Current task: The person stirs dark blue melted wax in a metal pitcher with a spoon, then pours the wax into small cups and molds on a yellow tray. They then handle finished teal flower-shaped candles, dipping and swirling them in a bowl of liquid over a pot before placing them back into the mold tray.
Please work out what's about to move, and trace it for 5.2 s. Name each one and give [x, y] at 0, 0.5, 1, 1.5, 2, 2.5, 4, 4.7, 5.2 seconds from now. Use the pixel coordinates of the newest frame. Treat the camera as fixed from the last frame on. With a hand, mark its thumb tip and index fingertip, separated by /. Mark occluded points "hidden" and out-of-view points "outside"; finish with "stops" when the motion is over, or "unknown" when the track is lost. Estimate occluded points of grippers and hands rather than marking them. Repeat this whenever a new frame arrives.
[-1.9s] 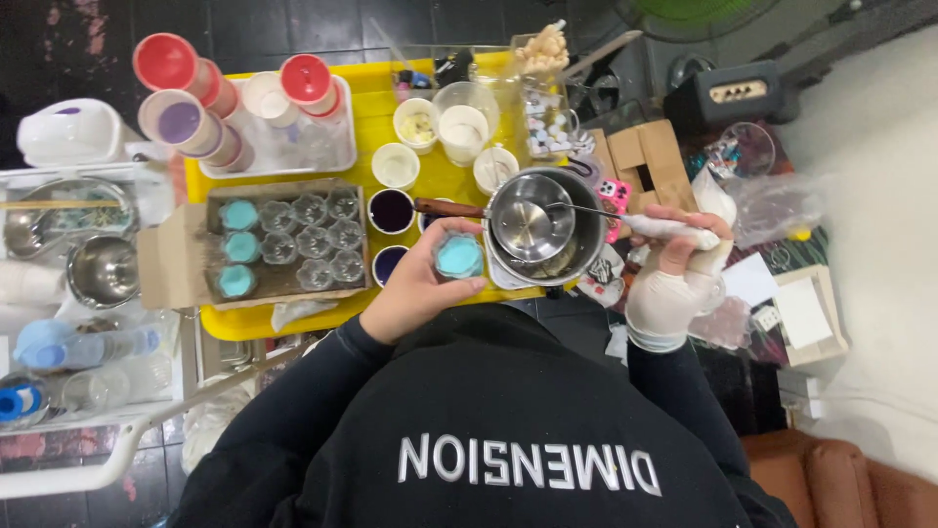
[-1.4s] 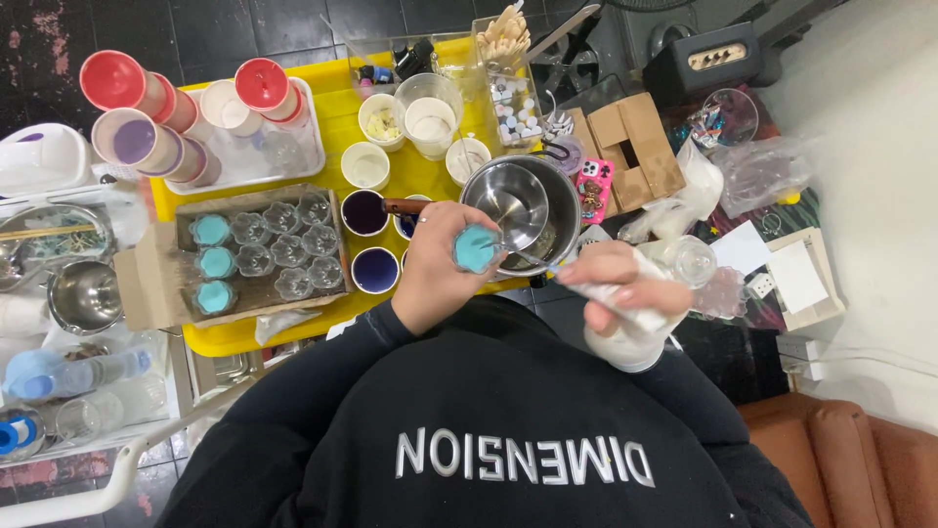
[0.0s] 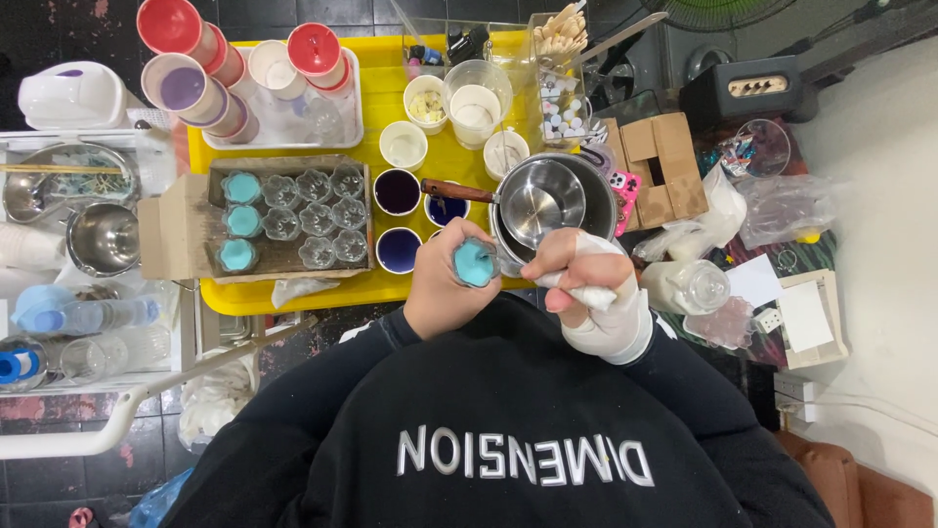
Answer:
clear flower-shaped glass cup: [473, 264] [484, 262] [499, 257] [522, 214] [532, 193] [522, 193] [467, 210] [462, 196] [468, 193]
teal flower-shaped wax piece: [473, 264] [490, 257] [510, 247] [548, 202] [578, 182] [594, 204] stops
thin metal spatula with tissue-wrapped handle: [545, 277] [561, 260] [577, 227] [597, 193] [615, 189] [621, 208] [594, 265] [612, 264] [622, 273]
left hand: [500, 273]/[487, 242] [507, 275]/[499, 243] [519, 275]/[516, 241] [544, 241]/[524, 191] [536, 225]/[539, 176] [530, 219]/[534, 164] [476, 216]/[468, 187] [480, 194]/[468, 170] [484, 193]/[472, 169]
right hand: [547, 309]/[572, 280] [561, 270]/[584, 246] [598, 216]/[614, 199] [648, 171]/[642, 167] [667, 172]/[657, 169] [634, 198]/[649, 192] [582, 284]/[594, 283] [623, 295]/[645, 301] [628, 306]/[662, 310]

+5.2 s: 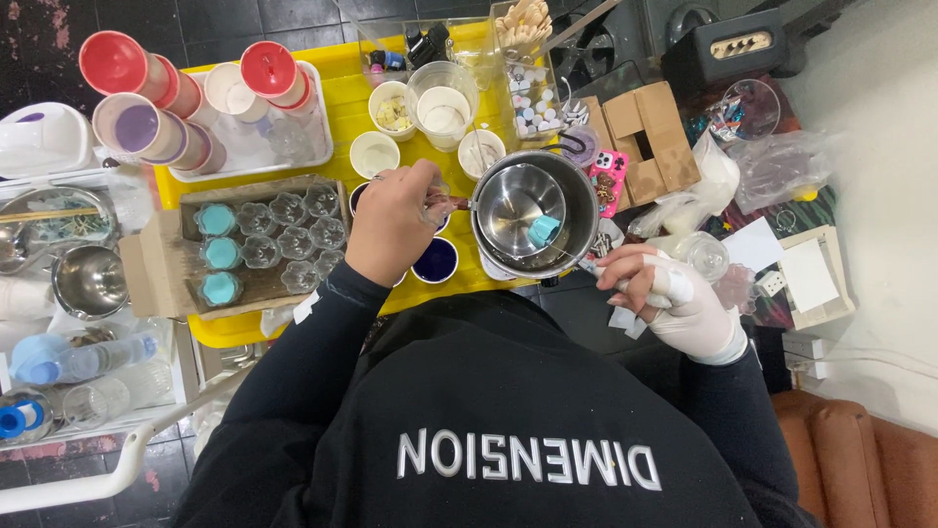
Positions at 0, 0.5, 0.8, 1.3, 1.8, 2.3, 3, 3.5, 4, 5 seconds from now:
teal flower-shaped wax piece: [544, 230] [544, 230] [544, 230] [537, 235] [525, 218] [519, 249] [510, 251] [509, 246] [506, 249] [522, 246]
thin metal spatula with tissue-wrapped handle: [601, 273] [600, 266] [608, 267] [606, 244] [584, 228] [573, 280] [577, 225] [578, 213] [571, 237] [581, 256]
right hand: [610, 305]/[644, 308] [609, 298]/[645, 303] [622, 297]/[657, 302] [619, 259]/[643, 254] [572, 228]/[588, 229] [555, 281]/[583, 285] [600, 193]/[623, 193] [611, 175]/[616, 183] [591, 210]/[598, 220] [580, 262]/[597, 259]

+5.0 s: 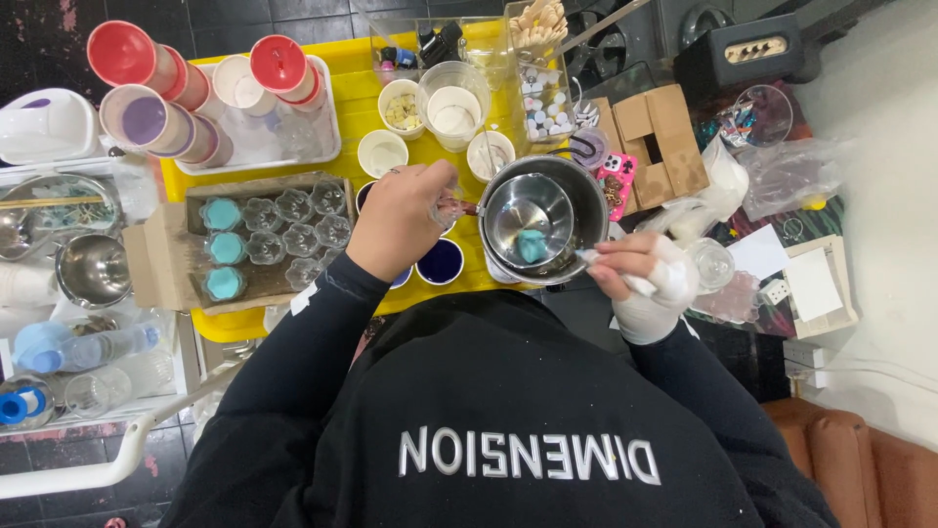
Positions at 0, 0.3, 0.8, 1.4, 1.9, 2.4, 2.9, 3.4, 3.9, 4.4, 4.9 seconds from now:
clear flower-shaped glass cup: [444, 210] [444, 209] [447, 209] [462, 207] [507, 229] [517, 229] [533, 211] [529, 189] [519, 186] [520, 198] hidden
teal flower-shaped wax piece: [531, 245] [507, 221] [523, 203] stops
thin metal spatula with tissue-wrapped handle: [589, 257] [590, 252] [606, 217] [640, 220] [590, 279] [560, 280] [572, 261] [592, 262] [581, 263] [568, 264] [581, 266]
left hand: [456, 209]/[446, 189] [461, 209]/[449, 185] [463, 209]/[451, 185] [490, 227]/[453, 174] [476, 255]/[524, 200] [485, 178]/[524, 197] [507, 164]/[535, 187] [531, 153]/[534, 176] [507, 151]/[524, 174] [515, 139]/[513, 188] [541, 124]/[524, 172]
right hand: [588, 263]/[606, 260] [583, 270]/[607, 256] [624, 215]/[642, 204] [714, 251]/[708, 220] [630, 344]/[650, 307] [555, 337]/[586, 313] [562, 313]/[592, 291] [590, 307]/[620, 285] [583, 318]/[610, 294] [568, 308]/[592, 300] [583, 307]/[609, 298]

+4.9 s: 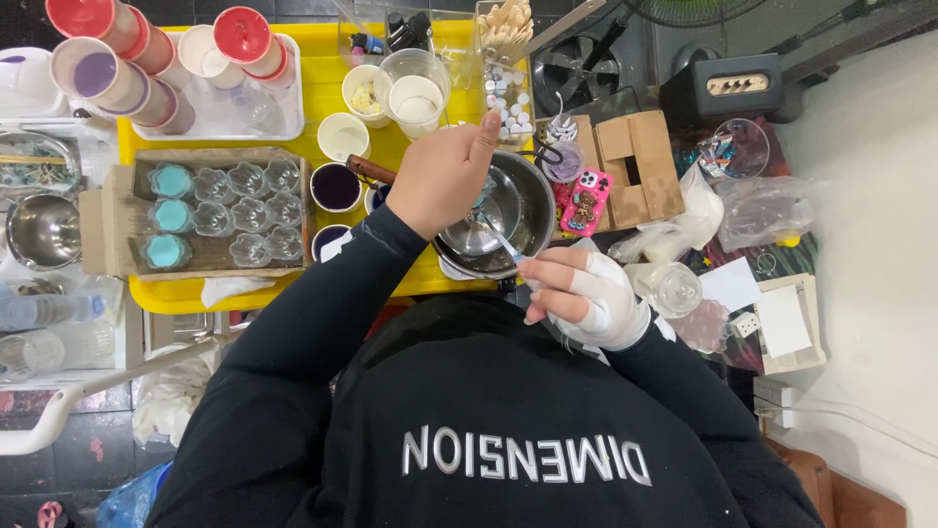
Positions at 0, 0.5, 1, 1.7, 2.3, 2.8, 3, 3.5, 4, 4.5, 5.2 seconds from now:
clear flower-shaped glass cup: hidden hidden hidden [482, 182] [484, 166] [475, 161] [475, 160] [481, 170] [484, 171] [483, 172] [475, 168]
thin metal spatula with tissue-wrapped handle: [520, 260] [524, 253] [526, 251] [533, 249] [530, 252] [546, 236] [552, 247] [523, 236] [542, 250] [545, 240] [556, 246]
left hand: [494, 116]/[479, 165] [501, 121]/[478, 172] [497, 121]/[477, 173] [483, 115]/[474, 166] [465, 118]/[489, 143] [448, 110]/[484, 147] [439, 110]/[475, 137] [449, 114]/[480, 144] [466, 117]/[483, 138] [461, 121]/[475, 133] [458, 110]/[474, 128]
right hand: [520, 301]/[541, 292] [520, 296]/[542, 281] [522, 295]/[547, 278] [527, 296]/[560, 277] [521, 297]/[550, 280] [559, 257]/[582, 251] [566, 273]/[589, 264] [515, 274]/[545, 262] [537, 295]/[568, 273] [554, 284]/[577, 263] [565, 288]/[585, 267]

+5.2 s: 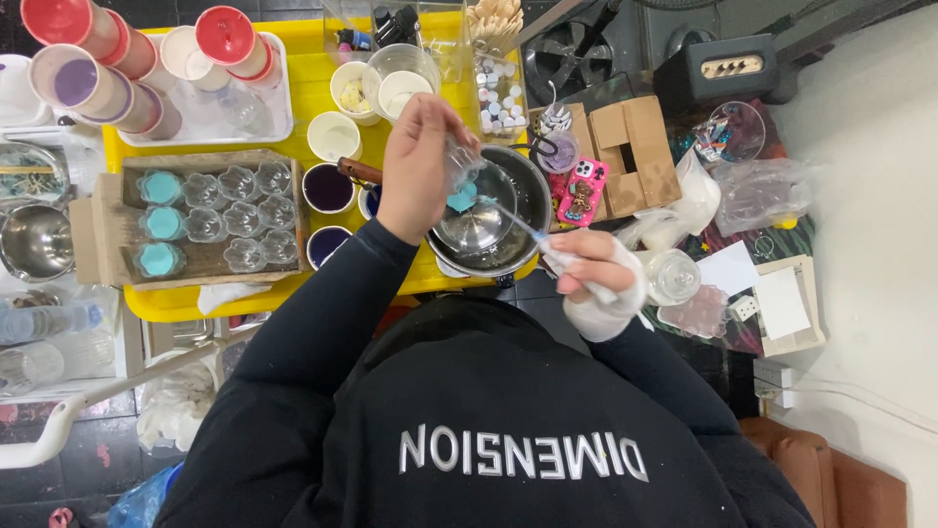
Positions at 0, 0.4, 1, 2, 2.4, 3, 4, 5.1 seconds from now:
clear flower-shaped glass cup: [460, 166] [437, 169] [469, 186] [473, 177] [472, 171] [477, 169] [477, 166] [468, 168]
thin metal spatula with tissue-wrapped handle: [544, 242] [598, 267] [506, 244] [515, 233] [536, 246] [528, 242] [571, 206] [564, 202]
left hand: [440, 108]/[457, 126] [415, 113]/[437, 129] [435, 146]/[462, 151] [460, 135]/[476, 138] [465, 125]/[476, 127] [485, 126]/[484, 126] [465, 116]/[480, 121] [461, 113]/[472, 118]
right hand: [555, 284]/[574, 262] [643, 329]/[665, 302] [500, 290]/[524, 283] [512, 272]/[538, 260] [532, 287]/[567, 271] [525, 280]/[546, 270] [630, 201]/[626, 202] [615, 193]/[609, 198]

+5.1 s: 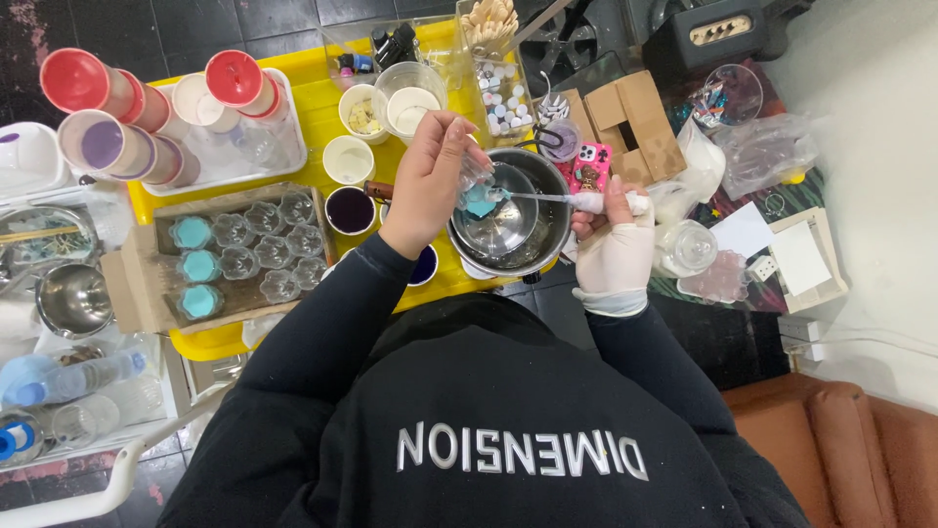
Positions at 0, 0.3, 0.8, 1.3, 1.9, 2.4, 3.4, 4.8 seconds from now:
clear flower-shaped glass cup: [472, 179] [461, 175] [413, 217] [299, 312] [249, 309] [261, 297] stops
thin metal spatula with tissue-wrapped handle: [572, 199] [576, 204] [555, 232] [513, 236] [514, 229] [523, 218] [587, 211] [584, 216]
glass cup with teal candle: [199, 302] [199, 302] [199, 302] [199, 302] hidden hidden [164, 283] [432, 253]
left hand: [460, 129]/[471, 131] [437, 124]/[461, 134] [401, 240]/[431, 197] [334, 330]/[304, 285] [275, 313]/[231, 298] [267, 311]/[226, 296] [177, 283]/[148, 262] [383, 216]/[461, 233]
right hand: [621, 184]/[616, 190] [624, 190]/[621, 197] [556, 241]/[566, 235] [501, 236]/[504, 229] [506, 236]/[510, 228] [522, 225]/[529, 216] [613, 195]/[633, 188] [617, 217]/[634, 209]

